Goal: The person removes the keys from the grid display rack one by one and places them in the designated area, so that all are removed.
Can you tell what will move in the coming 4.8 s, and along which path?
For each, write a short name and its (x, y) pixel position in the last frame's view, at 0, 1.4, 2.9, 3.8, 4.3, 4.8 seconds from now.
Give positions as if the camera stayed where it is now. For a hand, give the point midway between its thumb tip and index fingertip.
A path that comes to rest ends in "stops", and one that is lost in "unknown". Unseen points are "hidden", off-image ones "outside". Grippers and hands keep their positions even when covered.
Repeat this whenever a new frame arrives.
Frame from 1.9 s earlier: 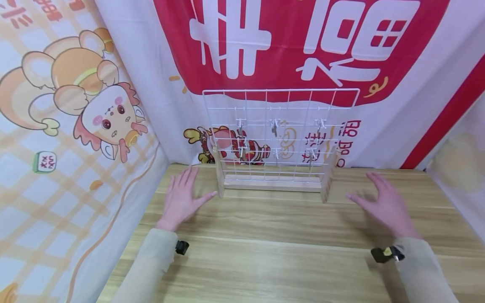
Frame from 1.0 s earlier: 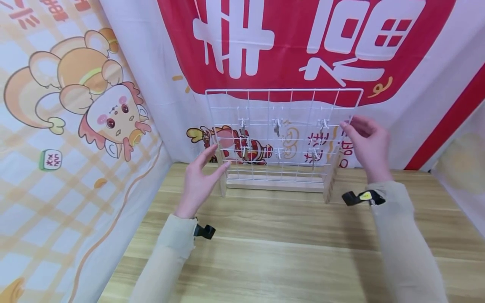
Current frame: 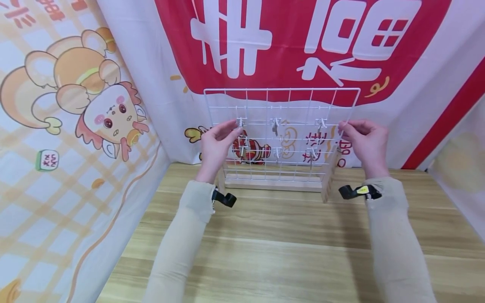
silver metal key: (240, 131) (242, 134) (233, 175) (272, 222) (290, 224) (306, 227)
left hand: (235, 125) (233, 125) (226, 166) (269, 212) (288, 214) (305, 216)

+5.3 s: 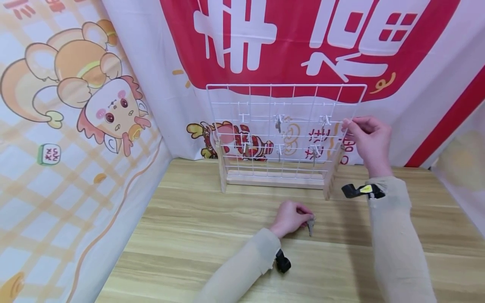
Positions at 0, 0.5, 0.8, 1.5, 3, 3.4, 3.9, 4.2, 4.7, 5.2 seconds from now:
left hand: (309, 216) (308, 216) (306, 215) (292, 185) (270, 135) (271, 126) (274, 123) (275, 122) stops

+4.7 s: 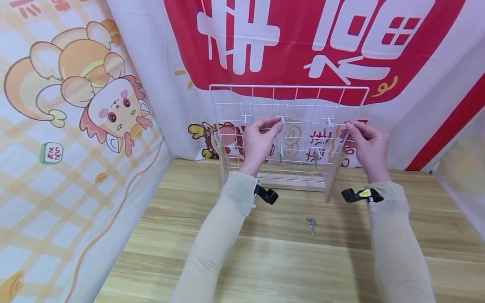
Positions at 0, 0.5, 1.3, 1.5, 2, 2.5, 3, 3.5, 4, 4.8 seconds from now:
silver metal key: (280, 128) (281, 128) (283, 132) (286, 141) (287, 177) (286, 209) (291, 222) (294, 224) stops
left hand: (277, 121) (278, 121) (278, 124) (280, 131) (283, 169) (283, 200) (289, 212) (293, 214) stops

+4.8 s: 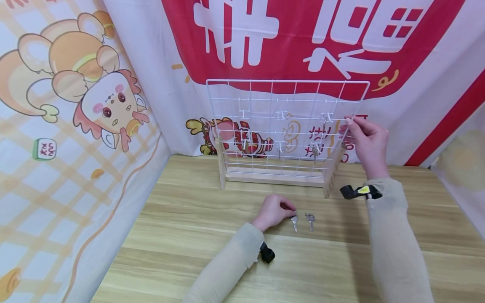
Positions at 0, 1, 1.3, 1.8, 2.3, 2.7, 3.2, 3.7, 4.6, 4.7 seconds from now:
left hand: (292, 211) (294, 174) (304, 162) (315, 145) (317, 129) (320, 125) (323, 124) stops

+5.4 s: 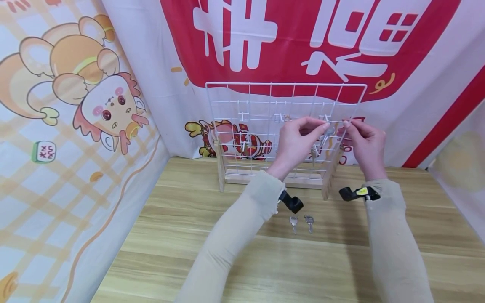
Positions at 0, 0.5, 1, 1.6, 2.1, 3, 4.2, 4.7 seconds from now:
silver metal key: (329, 133) (315, 146) (292, 177) (281, 202) (278, 216) (278, 221) stops
left hand: (322, 125) (309, 140) (286, 169) (276, 195) (274, 207) (273, 213) (259, 188) (239, 156)

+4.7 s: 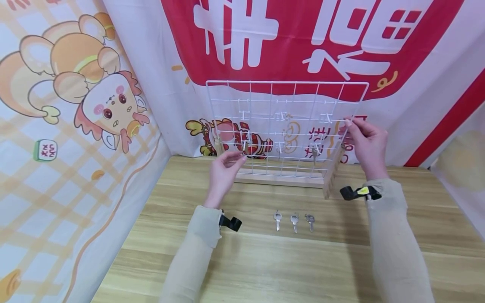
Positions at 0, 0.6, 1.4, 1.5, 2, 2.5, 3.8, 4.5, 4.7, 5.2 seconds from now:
silver metal key: (245, 150) (244, 150) (245, 148) (245, 148) (245, 148) (245, 154) (258, 185) (258, 212) (258, 217) (259, 220)
left hand: (240, 155) (239, 146) (240, 145) (240, 145) (239, 145) (240, 149) (251, 178) (252, 203) (253, 208) (254, 212)

